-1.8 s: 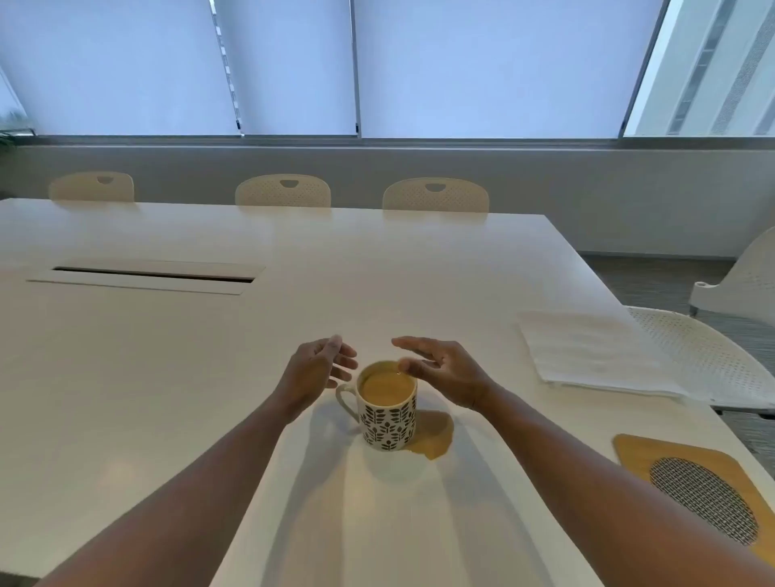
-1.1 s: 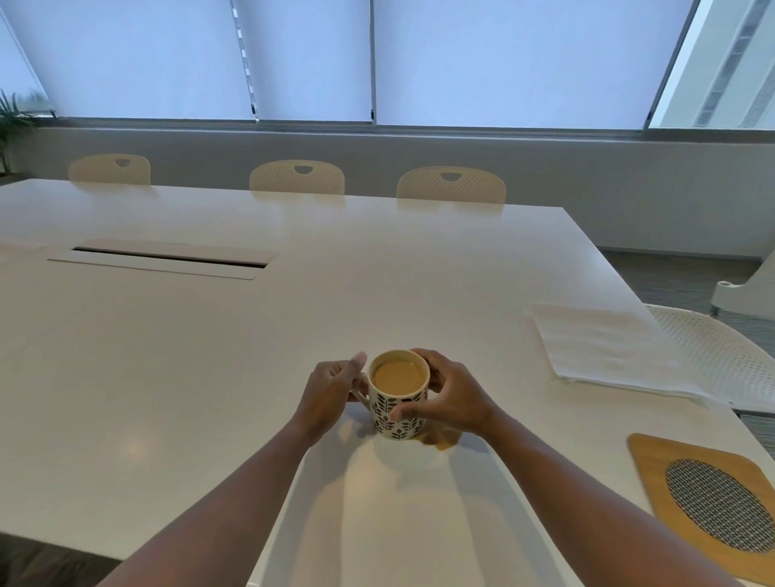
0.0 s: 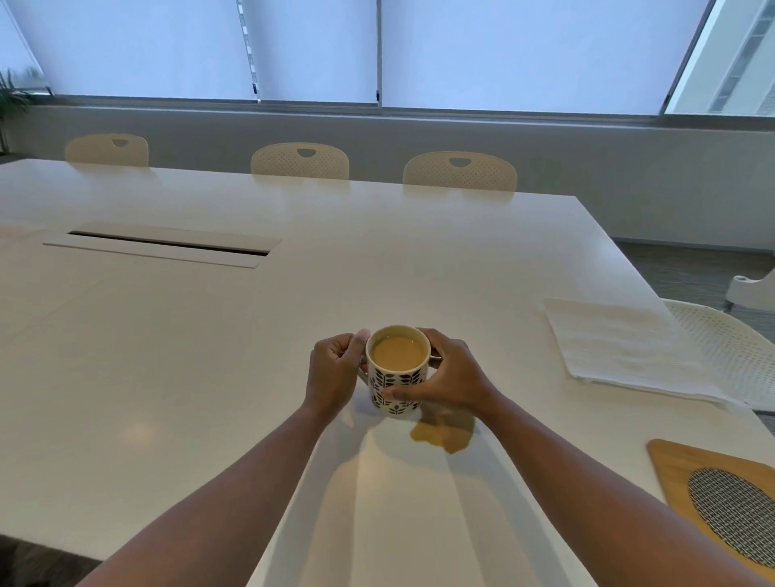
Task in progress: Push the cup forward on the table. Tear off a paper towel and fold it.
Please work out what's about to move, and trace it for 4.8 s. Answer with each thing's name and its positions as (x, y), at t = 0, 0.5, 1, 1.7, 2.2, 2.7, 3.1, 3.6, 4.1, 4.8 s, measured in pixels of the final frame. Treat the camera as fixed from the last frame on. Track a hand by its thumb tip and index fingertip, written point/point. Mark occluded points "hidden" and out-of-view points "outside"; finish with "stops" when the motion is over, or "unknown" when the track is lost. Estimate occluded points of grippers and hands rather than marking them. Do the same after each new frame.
black and white patterned mug: (398, 372) (372, 331) (349, 311) (346, 320) stops
left hand: (364, 329)/(364, 366) (338, 295)/(341, 329) (317, 278)/(319, 311) (315, 289)/(316, 321) (316, 292)/(316, 323) (311, 280)/(322, 307) (335, 244)/(338, 246) (410, 251)/(414, 240) (468, 279)/(471, 267) (555, 340)/(550, 322)
right hand: (385, 388)/(399, 333) (359, 346)/(374, 296) (335, 324)/(351, 281) (333, 331)/(347, 292) (334, 335)/(349, 295) (351, 340)/(376, 286) (389, 293)/(409, 275) (455, 291)/(466, 280) (518, 308)/(528, 299) (611, 351)/(613, 346)

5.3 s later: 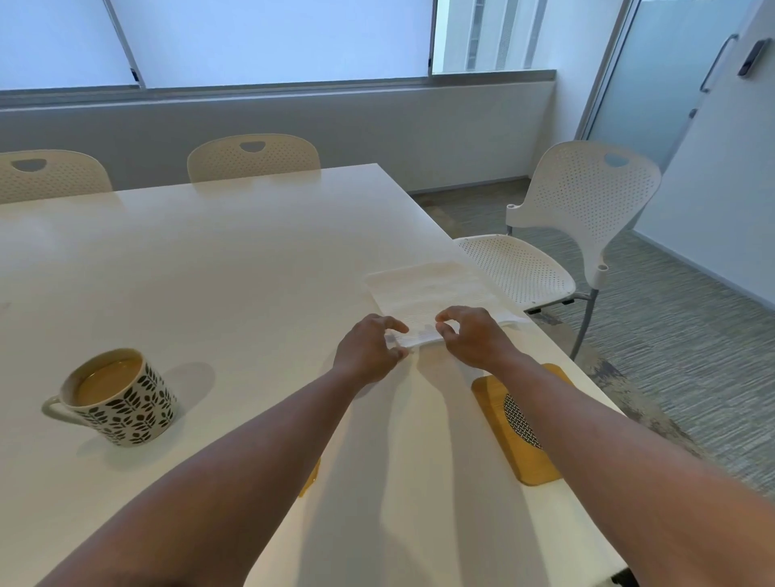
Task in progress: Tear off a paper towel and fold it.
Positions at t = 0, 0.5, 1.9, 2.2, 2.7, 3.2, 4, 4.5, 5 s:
white paper towel sheet: (434, 303) (433, 301) (435, 299) (432, 298) (406, 269) (401, 305) (378, 309) (381, 304) (373, 332)
left hand: (407, 348)/(405, 329) (403, 331)/(405, 334) (400, 325)/(401, 321) (398, 321)/(388, 315) (416, 287)/(373, 285) (415, 291)/(402, 272) (372, 280)/(374, 286) (351, 300)/(356, 287) (329, 286)/(341, 299)
right hand: (441, 325)/(437, 320) (431, 335)/(434, 320) (425, 324)/(420, 327) (432, 303)/(430, 307) (436, 233)/(431, 238) (422, 241)/(414, 243) (382, 299)/(392, 284) (386, 301)/(385, 285) (411, 320)/(380, 313)

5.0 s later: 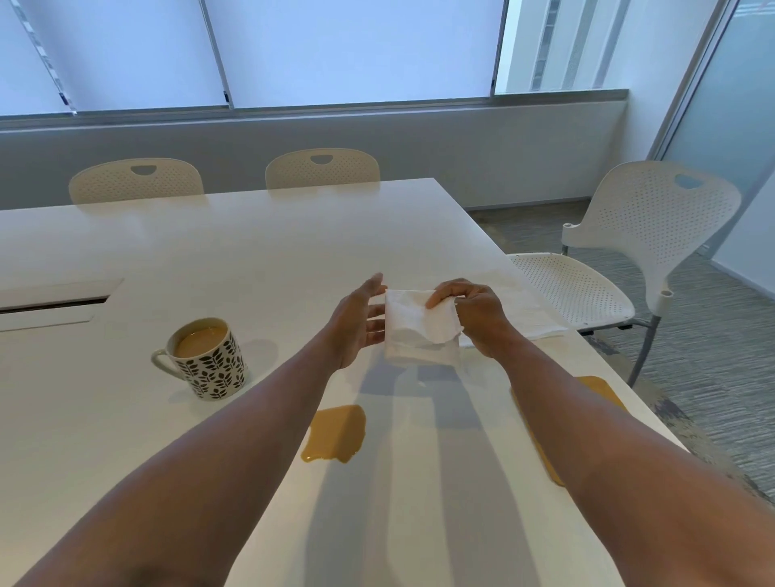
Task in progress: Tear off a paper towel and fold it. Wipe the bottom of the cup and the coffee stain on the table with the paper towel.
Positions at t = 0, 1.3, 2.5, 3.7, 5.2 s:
black and white patterned mug: (207, 359) (207, 359) (207, 359) (211, 358) (212, 337)
white paper towel sheet: (421, 324) (387, 305) (260, 325) (237, 330) (244, 337)
left hand: (385, 280)/(394, 293) (343, 276)/(324, 271) (122, 300)/(116, 302) (163, 328)/(178, 352) (181, 328)/(174, 334)
right hand: (457, 318)/(429, 307) (387, 314)/(392, 300) (283, 332)/(263, 327) (251, 350)/(222, 329) (253, 376)/(244, 325)

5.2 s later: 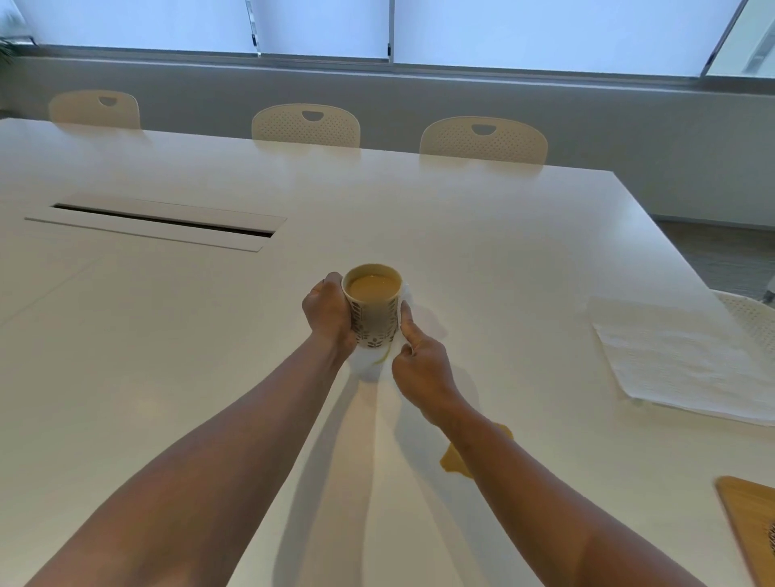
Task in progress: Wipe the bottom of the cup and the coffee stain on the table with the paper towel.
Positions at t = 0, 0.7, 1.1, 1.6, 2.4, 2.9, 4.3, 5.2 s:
black and white patterned mug: (373, 306) (391, 285) (400, 272) (388, 269) (401, 271) (390, 266) (396, 274) (383, 277)
white paper towel sheet: (403, 315) (428, 294) (435, 290) (397, 321) (420, 313) (398, 323) (393, 328) (433, 295)
left hand: (344, 287)/(340, 293) (360, 267)/(354, 270) (371, 254)/(359, 256) (359, 251)/(350, 254) (371, 255)/(364, 254) (360, 252)/(354, 252) (368, 258)/(364, 256) (357, 263)/(350, 258)
right hand: (405, 359)/(405, 302) (425, 336)/(427, 283) (401, 319)/(406, 284) (398, 333)/(394, 306) (398, 312)/(400, 286) (404, 338)/(393, 308) (382, 333)/(381, 305) (421, 323)/(418, 299)

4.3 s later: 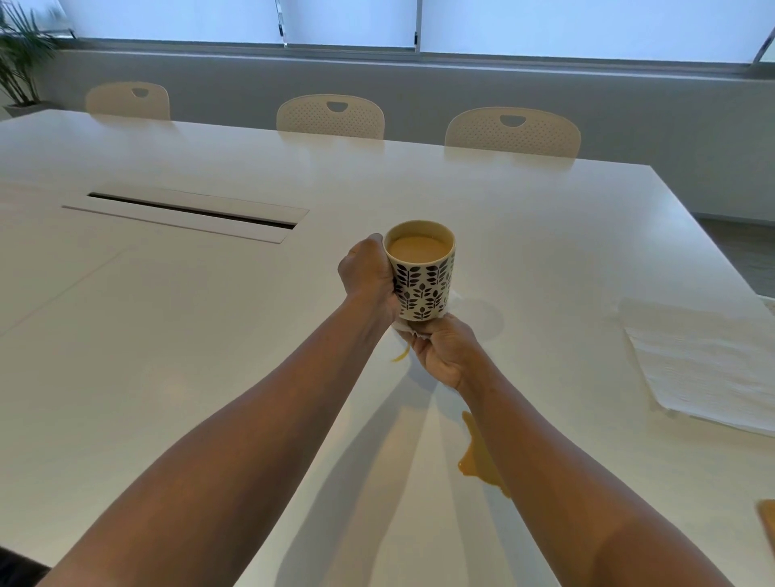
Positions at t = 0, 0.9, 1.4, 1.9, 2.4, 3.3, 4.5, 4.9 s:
black and white patterned mug: (420, 271) (407, 273) (416, 271) (417, 269) (412, 261) (379, 262) (370, 260) (368, 260)
white paper towel sheet: (414, 326) (456, 293) (454, 285) (453, 280) (447, 280) (414, 329) (421, 327) (380, 322)
left hand: (391, 253)/(387, 251) (380, 258)/(372, 253) (389, 255)/(383, 248) (388, 250)/(387, 243) (381, 243)/(378, 238) (348, 251)/(343, 248) (340, 249)/(338, 240) (340, 245)/(338, 238)
right hand: (402, 330)/(402, 301) (443, 321)/(440, 296) (415, 300)/(420, 282) (418, 305)/(420, 277) (435, 305)/(428, 280) (439, 325)/(420, 319) (420, 335)/(419, 326) (387, 331)/(373, 331)

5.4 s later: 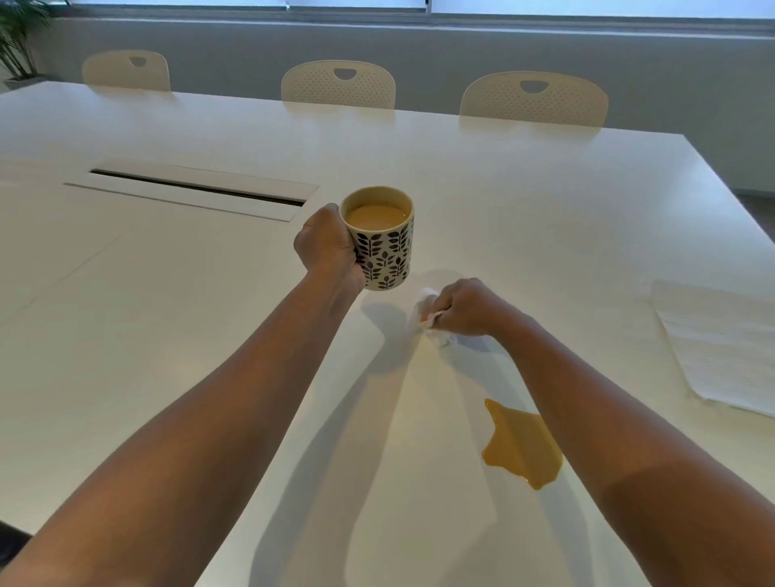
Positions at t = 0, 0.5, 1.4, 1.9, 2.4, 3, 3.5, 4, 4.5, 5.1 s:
black and white patterned mug: (379, 238) (379, 241) (393, 270) (398, 292) stops
white paper towel sheet: (431, 316) (398, 296) (456, 302) (465, 317) (471, 335) (510, 388) (516, 435) (432, 417) (412, 390) (537, 424)
left hand: (352, 225)/(346, 216) (352, 226)/(348, 217) (366, 257)/(363, 254) (371, 277)/(367, 276) (370, 272)/(369, 279) (329, 308)/(341, 308) (352, 346)/(358, 328) (338, 361)/(345, 341) (350, 372)/(353, 349) (357, 375)/(359, 349)
right hand: (434, 320)/(426, 315) (400, 301)/(395, 292) (483, 306)/(461, 305) (488, 323)/(473, 319) (496, 338)/(480, 341) (524, 398)/(523, 387) (521, 437)/(525, 430) (447, 411)/(445, 420) (427, 397)/(421, 386) (545, 411)/(548, 411)

